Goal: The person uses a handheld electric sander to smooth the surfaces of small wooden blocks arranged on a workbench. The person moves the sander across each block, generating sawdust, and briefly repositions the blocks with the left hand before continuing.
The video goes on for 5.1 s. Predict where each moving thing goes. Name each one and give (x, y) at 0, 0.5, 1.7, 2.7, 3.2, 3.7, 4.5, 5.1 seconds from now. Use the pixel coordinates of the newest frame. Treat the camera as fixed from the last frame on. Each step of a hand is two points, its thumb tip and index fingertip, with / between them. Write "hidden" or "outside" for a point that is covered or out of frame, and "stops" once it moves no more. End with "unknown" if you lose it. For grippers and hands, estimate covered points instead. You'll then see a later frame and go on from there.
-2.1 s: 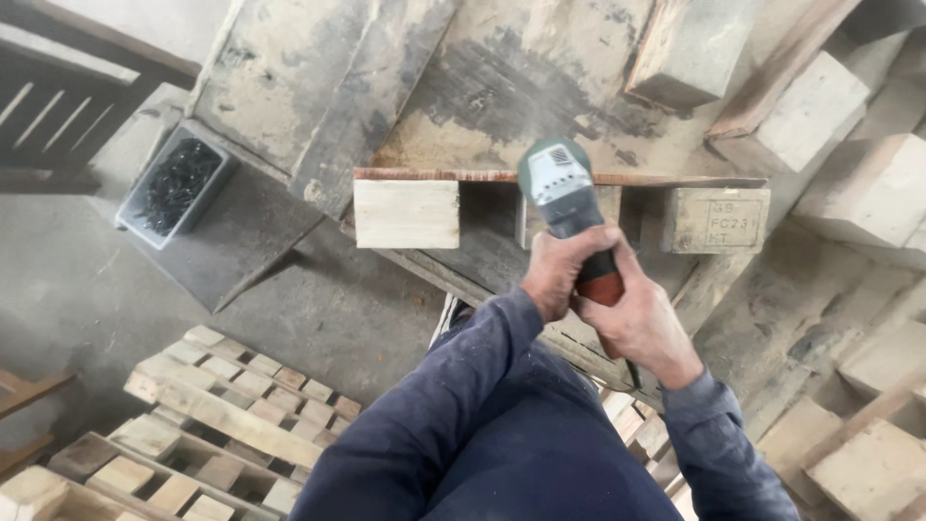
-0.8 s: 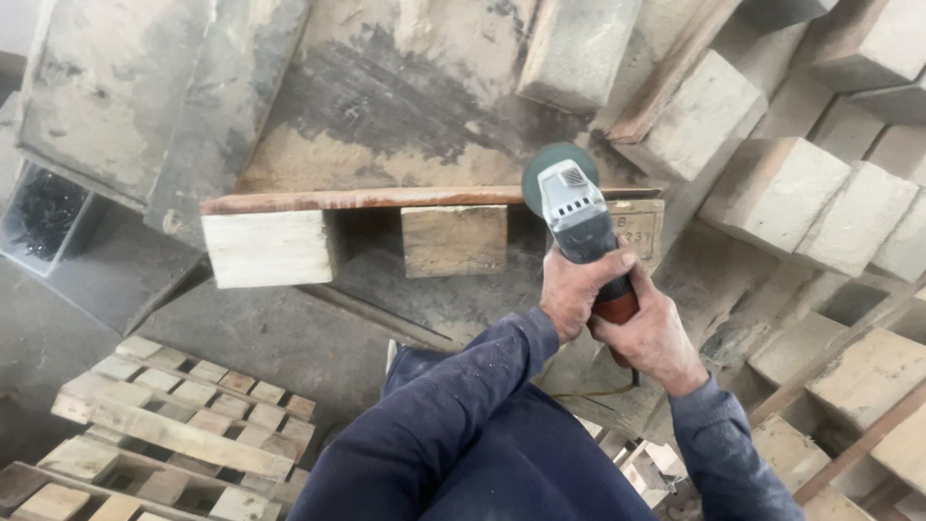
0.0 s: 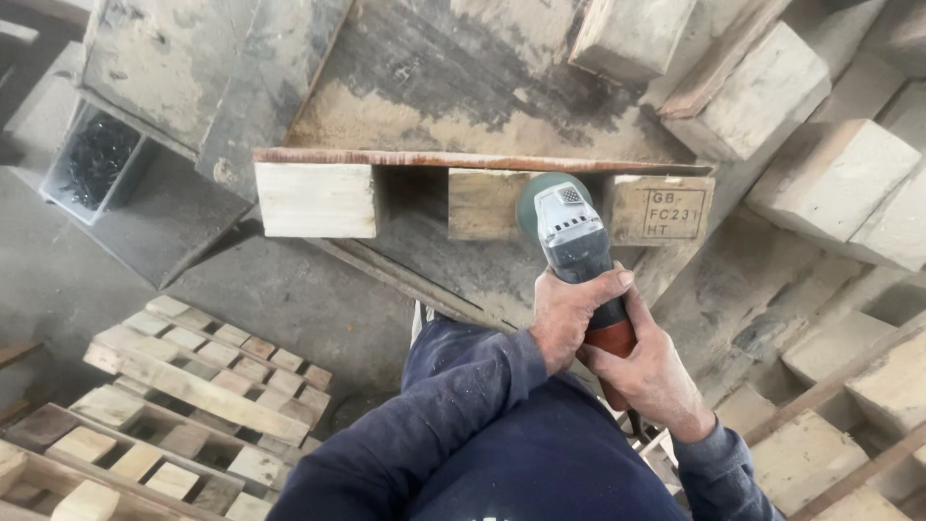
angle grinder sander with red and grey body: (583, 263) (519, 284) (473, 280) (474, 287) (474, 315) (475, 341) (521, 342) (538, 329)
left hand: (622, 279)/(616, 272) (549, 304)/(551, 295) (501, 297)/(508, 290) (503, 304)/(508, 292) (503, 326)/(503, 310) (502, 355)/(500, 330) (551, 370)/(550, 351) (567, 356)/(565, 335)
right hand: (585, 351)/(616, 272) (515, 377)/(557, 295) (468, 369)/(513, 288) (487, 379)/(515, 287) (489, 402)/(506, 306) (492, 421)/(504, 325) (531, 424)/(556, 339) (539, 416)/(571, 331)

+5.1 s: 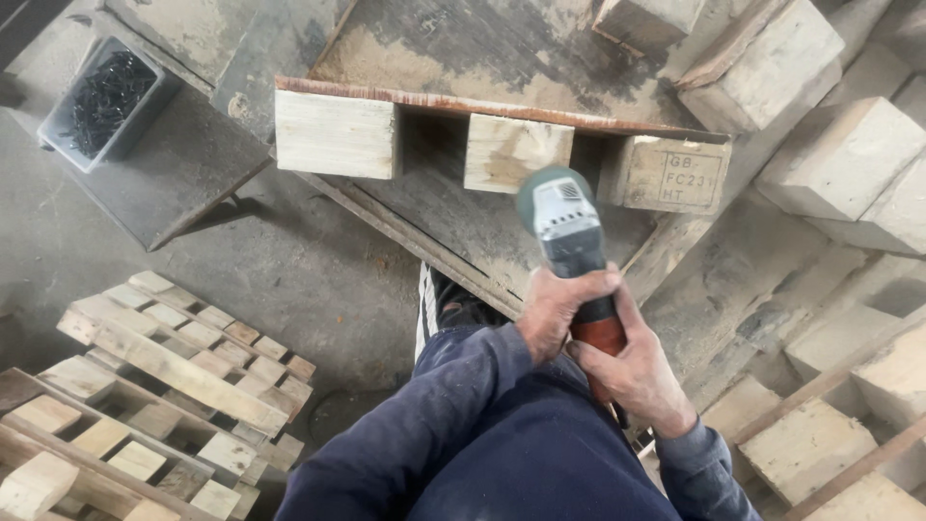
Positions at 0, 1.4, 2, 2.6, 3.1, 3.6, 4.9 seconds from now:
angle grinder sander with red and grey body: (577, 259) (595, 259) (508, 220) (545, 238) (589, 258) (533, 215) (612, 257)
left hand: (610, 279)/(604, 267) (634, 280)/(629, 274) (534, 228)/(537, 229) (579, 254)/(576, 249) (623, 277)/(617, 271) (568, 226)/(563, 226) (653, 274)/(644, 270)
right hand: (575, 346)/(610, 265) (592, 348)/(631, 274) (518, 312)/(547, 223) (549, 330)/(585, 249) (583, 345)/(622, 277) (545, 312)/(577, 232) (601, 349)/(644, 287)

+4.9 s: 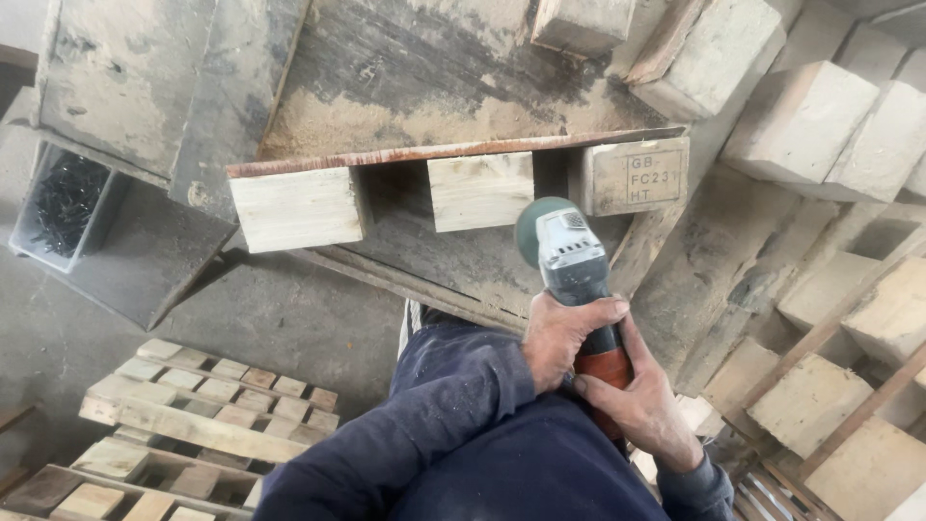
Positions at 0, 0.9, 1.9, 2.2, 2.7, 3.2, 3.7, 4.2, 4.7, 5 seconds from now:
angle grinder sander with red and grey body: (579, 285) (559, 228) (512, 248) (514, 259) (522, 250) (553, 229) (497, 223) (475, 247) (469, 286) (501, 255)
left hand: (617, 303)/(611, 295) (599, 255)/(596, 250) (543, 251)/(543, 246) (549, 256)/(548, 251) (561, 259)/(558, 250) (592, 257)/(588, 252) (531, 233)/(531, 230) (510, 253)/(509, 247) (504, 282)/(504, 272) (536, 264)/(536, 256)
right hand: (581, 380)/(617, 304) (570, 333)/(599, 261) (532, 336)/(548, 251) (529, 343)/(551, 254) (534, 337)/(558, 254) (558, 330)/(594, 252) (521, 320)/(540, 233) (504, 340)/(513, 245) (503, 369)/(504, 269) (527, 349)/(538, 261)

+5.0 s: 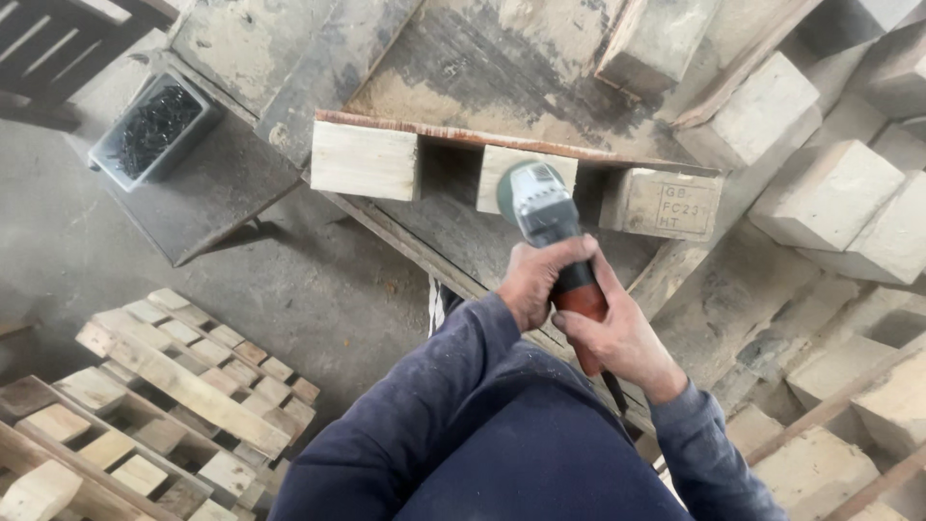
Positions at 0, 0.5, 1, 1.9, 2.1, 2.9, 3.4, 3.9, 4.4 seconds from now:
angle grinder sander with red and grey body: (553, 234) (591, 275) (572, 251) (457, 237) (459, 262) (445, 257) (453, 207) (452, 146) (405, 137)
left hand: (586, 245)/(583, 244) (623, 288)/(620, 286) (603, 262)/(601, 262) (485, 248)/(484, 241) (489, 273)/(488, 266) (471, 256)/(474, 252) (482, 223)/(485, 221) (475, 150)/(479, 142) (426, 137)/(433, 131)
right hand: (561, 322)/(583, 251) (590, 355)/(620, 282) (563, 327)/(599, 260) (460, 321)/(493, 250) (466, 347)/(493, 277) (452, 335)/(481, 262) (454, 298)/(483, 228) (473, 227)/(487, 142) (434, 213)/(443, 130)

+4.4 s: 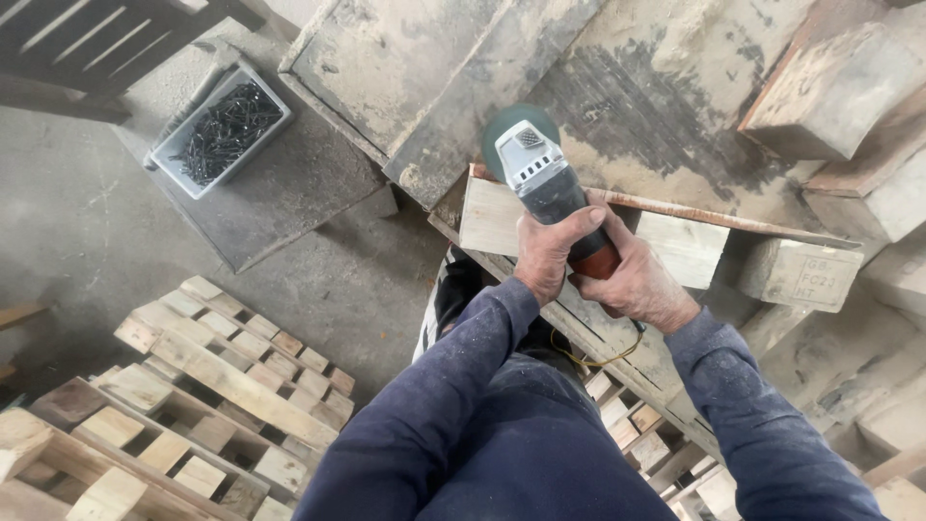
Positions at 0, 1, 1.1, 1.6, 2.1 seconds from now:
angle grinder sander with red and grey body: (556, 200) (715, 241) (736, 247) (765, 262) (833, 290)
left hand: (596, 213)/(586, 196) (759, 264)/(742, 247) (785, 268)/(766, 249) (818, 289)/(793, 272) (873, 324)/(853, 310)
right hand: (581, 284)/(591, 193) (711, 322)/(747, 243) (730, 324)/(768, 250) (760, 340)/(790, 270) (801, 354)/(848, 306)

